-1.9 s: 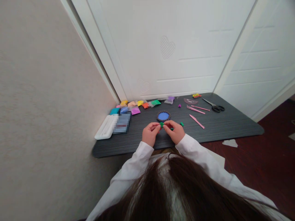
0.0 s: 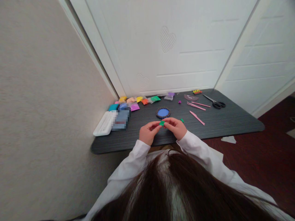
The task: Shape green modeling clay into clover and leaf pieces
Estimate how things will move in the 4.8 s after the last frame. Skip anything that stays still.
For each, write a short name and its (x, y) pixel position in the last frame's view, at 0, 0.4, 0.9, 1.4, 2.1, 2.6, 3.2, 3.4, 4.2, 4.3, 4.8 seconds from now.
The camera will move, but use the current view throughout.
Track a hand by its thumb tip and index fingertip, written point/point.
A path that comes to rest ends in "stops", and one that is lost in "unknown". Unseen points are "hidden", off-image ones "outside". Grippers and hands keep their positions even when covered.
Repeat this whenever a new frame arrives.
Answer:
small green clay leaf: hidden hidden hidden hidden hidden (155, 124) (157, 125) (159, 124) (161, 124) (162, 124) (156, 124)
left hand: (161, 127)/(161, 123) (161, 127)/(160, 123) (161, 127)/(160, 123) (162, 127)/(161, 124) (162, 129)/(162, 126) (144, 123)/(144, 120) (156, 123)/(156, 122) (157, 123)/(156, 120) (160, 126)/(159, 122) (161, 127)/(160, 122) (156, 124)/(155, 121)

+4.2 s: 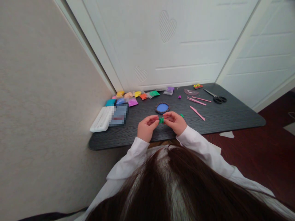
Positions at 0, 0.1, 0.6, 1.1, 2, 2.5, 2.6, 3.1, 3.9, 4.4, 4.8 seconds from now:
small green clay leaf: (160, 120) (161, 120) (155, 119) (153, 118) (164, 121) stops
left hand: (159, 122)/(158, 117) (160, 122)/(159, 117) (155, 120)/(154, 116) (153, 118)/(152, 115) (159, 131)/(160, 119) (160, 132)/(162, 121) (160, 132)/(162, 121) (160, 132)/(161, 121) (160, 132)/(161, 121) (161, 133)/(164, 121) (159, 132)/(162, 122)
right hand: (163, 121)/(164, 116) (163, 121)/(163, 116) (164, 120)/(162, 117) (162, 122)/(159, 120) (168, 127)/(163, 120) (168, 128)/(163, 122) (168, 128)/(163, 122) (169, 128)/(164, 120) (168, 127)/(166, 120) (167, 127)/(166, 126) (169, 127)/(166, 130)

